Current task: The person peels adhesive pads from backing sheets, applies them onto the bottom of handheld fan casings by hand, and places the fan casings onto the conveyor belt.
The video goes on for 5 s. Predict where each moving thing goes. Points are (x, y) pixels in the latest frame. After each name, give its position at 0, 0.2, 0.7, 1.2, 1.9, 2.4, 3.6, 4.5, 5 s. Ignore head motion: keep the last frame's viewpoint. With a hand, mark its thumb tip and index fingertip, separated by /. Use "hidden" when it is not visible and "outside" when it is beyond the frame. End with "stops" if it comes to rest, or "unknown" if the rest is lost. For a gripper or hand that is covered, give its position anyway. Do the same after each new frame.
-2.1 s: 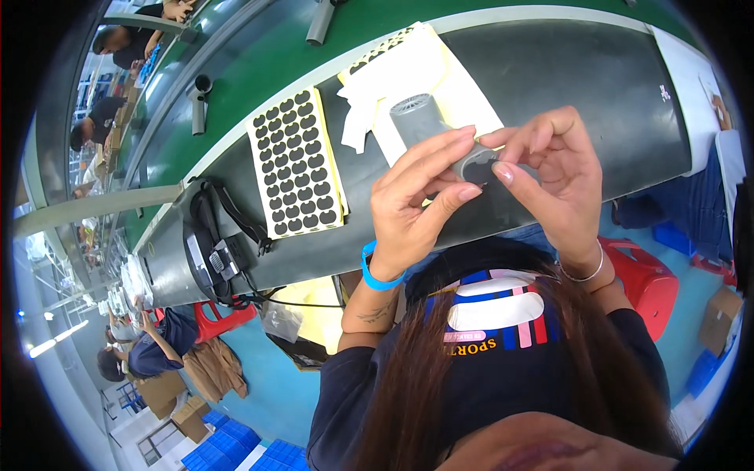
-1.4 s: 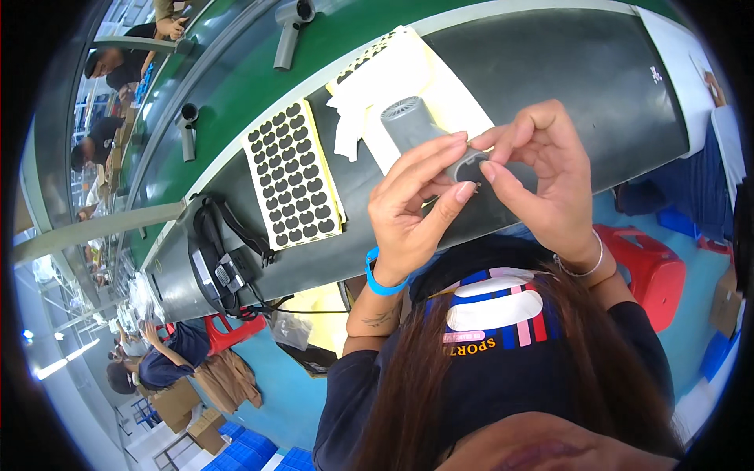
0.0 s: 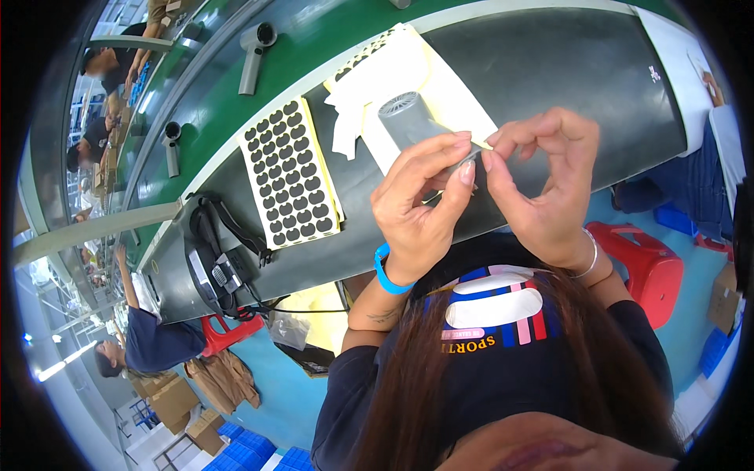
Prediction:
gray fan casing: (419, 132) (415, 126) (403, 129) (406, 57) (303, 54) (240, 64) stops
gray fan casing: hidden hidden (347, 18) (347, 18) (347, 18) (347, 18) (320, 130) (373, 152) (373, 150)
black adhesive pad: (477, 168) (456, 158) (413, 163) (444, 100) hidden hidden hidden hidden hidden
black adhesive pad: hidden hidden hidden hidden (417, 177) (416, 184) (462, 150) (429, 178) (430, 176)
left hand: (466, 168)/(460, 145) (440, 162)/(438, 139) (430, 166)/(401, 142) (395, 154)/(382, 126) (402, 174)/(392, 147) (405, 178)/(397, 152) (364, 133)/(329, 111) (442, 189)/(422, 140) (439, 187)/(424, 141)
right hand: (493, 157)/(530, 123) (497, 139)/(505, 96) (432, 157)/(404, 132) (449, 79)/(404, 65) (444, 138)/(432, 127) (432, 179)/(429, 172) (482, 148)/(488, 128) (455, 169)/(459, 131) (455, 167)/(458, 130)

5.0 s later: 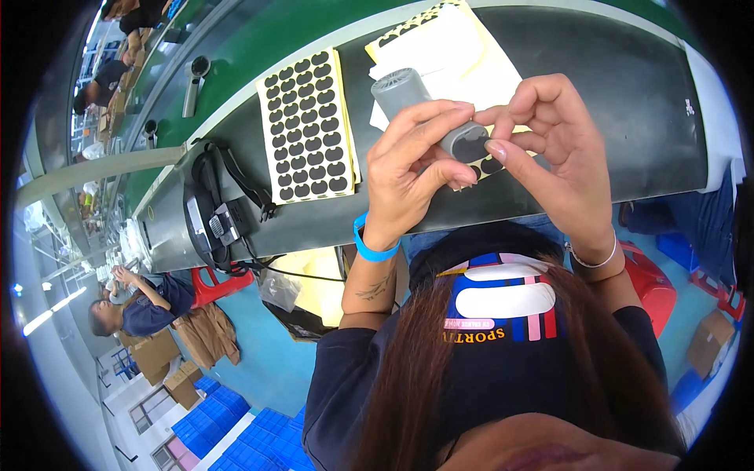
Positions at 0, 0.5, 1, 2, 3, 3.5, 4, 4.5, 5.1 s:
gray fan casing: (417, 108) (417, 106) (415, 107) (409, 69) outside outside stops
gray fan casing: outside outside outside outside outside outside outside (414, 35) (480, 91)
black adhesive pad: (470, 148) (470, 148) (466, 147) (439, 152) hidden hidden hidden hidden hidden
black adhesive pad: (491, 153) (491, 153) (491, 153) (491, 153) (510, 155) (526, 143) (555, 91) (564, 92) (522, 143)
left hand: (473, 163)/(466, 112) (473, 164)/(466, 113) (470, 165)/(465, 115) (432, 144)/(420, 124) (474, 168)/(467, 119) (460, 149)/(459, 110) outside (382, 85)/(364, 54) (511, 164)/(505, 101)
right hand: (497, 144)/(508, 107) (495, 141)/(506, 105) (493, 141)/(503, 106) (448, 119)/(402, 90) (525, 155)/(525, 146) (543, 143)/(545, 136) (568, 104)/(569, 101) (570, 103)/(574, 99) (540, 148)/(566, 114)

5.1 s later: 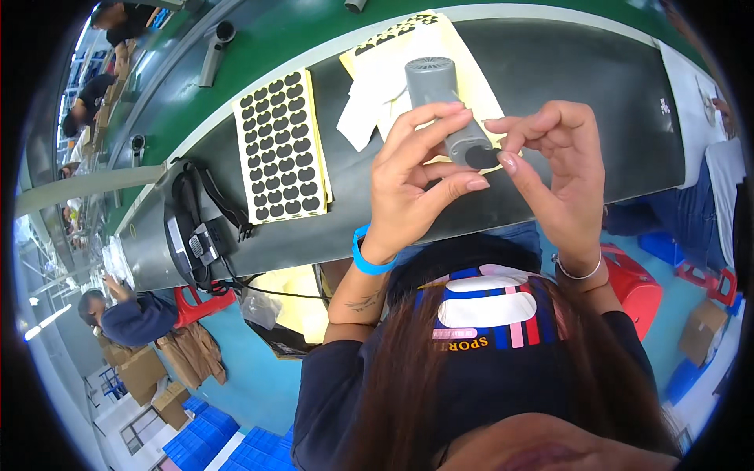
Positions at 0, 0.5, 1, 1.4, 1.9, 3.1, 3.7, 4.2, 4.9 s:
gray fan casing: (445, 106) (435, 90) (439, 89) (442, 86) (454, 84) (482, 92) (428, 33) (495, 78) (447, 29)
black adhesive pad: (482, 157) (477, 151) (479, 149) (478, 148) (480, 150) (479, 157) (460, 132) (433, 153) (393, 151)
left hand: (478, 177)/(469, 115) (476, 172)/(468, 109) (478, 171)/(470, 108) (478, 169)/(471, 110) (478, 169)/(471, 110) (460, 147)/(470, 122) (448, 130)/(459, 101) (431, 150)/(430, 122) (410, 146)/(411, 132)
right hand: (505, 159)/(530, 124) (504, 152)/(530, 113) (505, 151)/(534, 113) (504, 149)/(532, 113) (506, 149)/(532, 116) (497, 154)/(518, 119) (506, 112)/(516, 76) (428, 136)/(413, 111) (406, 141)/(408, 118)

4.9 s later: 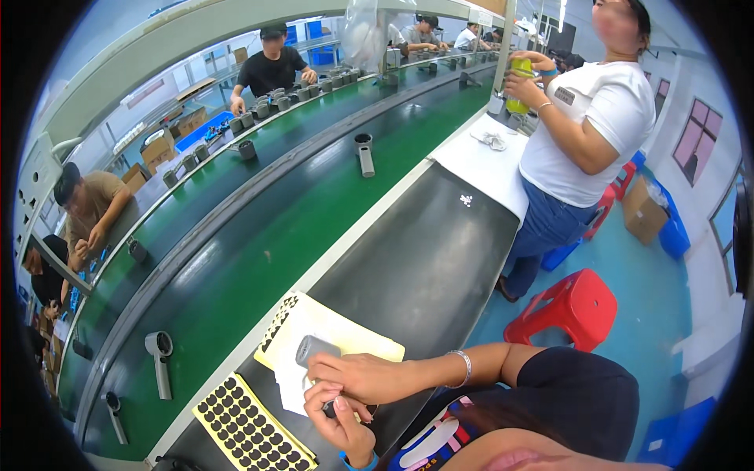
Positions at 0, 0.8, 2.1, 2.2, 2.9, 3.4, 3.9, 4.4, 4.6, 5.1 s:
gray fan casing: (319, 365) (319, 371) (266, 235) (232, 266) stops
left hand: (338, 399)/(332, 391) (356, 393)/(310, 373) (367, 404)/(348, 382) (365, 401)/(350, 382) (348, 380)/(344, 369) (327, 434)/(325, 422) (326, 427)/(319, 417) (339, 419)/(333, 414) stops
right hand: (333, 395)/(324, 382) (343, 390)/(316, 377) (282, 259)/(264, 256) (278, 273)/(259, 265) (570, 117)/(622, 40) (374, 256)/(494, 34) (186, 347)/(96, 352) (267, 214)/(253, 194) (339, 195)/(338, 173) (367, 202)/(366, 184)

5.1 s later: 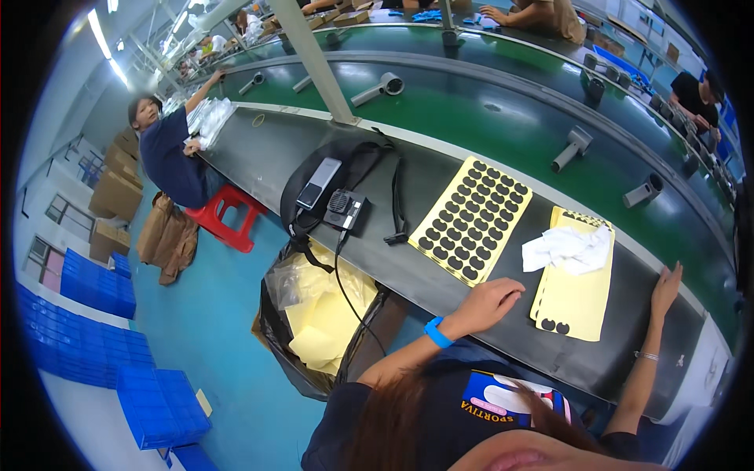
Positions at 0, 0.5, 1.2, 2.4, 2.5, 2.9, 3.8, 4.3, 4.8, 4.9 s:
gray fan casing: (643, 191) (643, 191) (629, 173) (322, 313) (289, 313) (279, 314) (575, 259) (629, 268) (628, 283) (628, 284)
black adhesive pad: (563, 329) (563, 329) (563, 329) (563, 329) (563, 329) (561, 325) (567, 311) (627, 305) (630, 312) (630, 312)
white cloth: (568, 250) (568, 250) (568, 250) (303, 244) (263, 262) (265, 281) (582, 233) (596, 232) stops
left hand: (516, 295)/(520, 289) (525, 284)/(530, 279) (611, 177)/(609, 158) (259, 274)/(268, 240) (233, 281)/(235, 260) (235, 283)/(242, 275) (577, 205)/(579, 208) (591, 281)/(611, 247) (583, 302)/(607, 287) (583, 308)/(606, 294)
right hand: (668, 268)/(679, 261) (664, 269)/(675, 262) (664, 272)/(675, 266) (570, 322)/(575, 312) (568, 331)/(575, 322) (565, 328)/(572, 321) (569, 317)/(575, 312) (617, 317)/(623, 313) (619, 320)/(630, 309) (618, 322)/(633, 310)

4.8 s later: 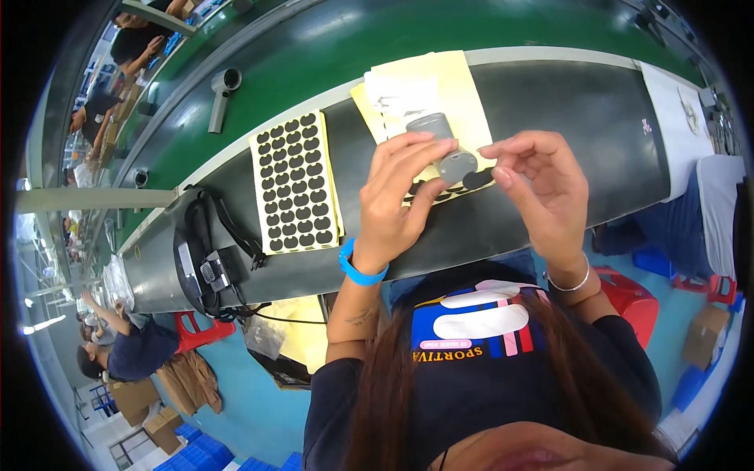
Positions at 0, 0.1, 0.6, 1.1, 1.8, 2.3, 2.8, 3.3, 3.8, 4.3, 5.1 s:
gray fan casing: (441, 144) (442, 145) (450, 144) (450, 144) (449, 143) (449, 143) (449, 143) (445, 143) (437, 143) (427, 149) outside
black adhesive pad: (477, 180) (478, 180) (486, 178) (486, 177) (484, 177) (484, 178) (486, 181) (485, 182) (474, 184) (454, 192) hidden
left hand: (442, 180)/(449, 147) (448, 184)/(456, 155) (466, 192)/(464, 158) (467, 194)/(467, 157) (467, 194)/(468, 159) (468, 196)/(469, 162) (474, 199)/(471, 163) (473, 202)/(473, 168) (469, 202)/(466, 167) (450, 207)/(446, 175) (427, 202)/(412, 163)
right hand: (498, 174)/(502, 150) (499, 176)/(510, 147) (505, 180)/(523, 151) (504, 177)/(519, 149) (501, 177)/(517, 152) (502, 176)/(517, 153) (501, 179)/(517, 151) (503, 178)/(513, 153) (494, 176)/(498, 159) (464, 149)/(434, 147) (464, 42)/(459, 32)

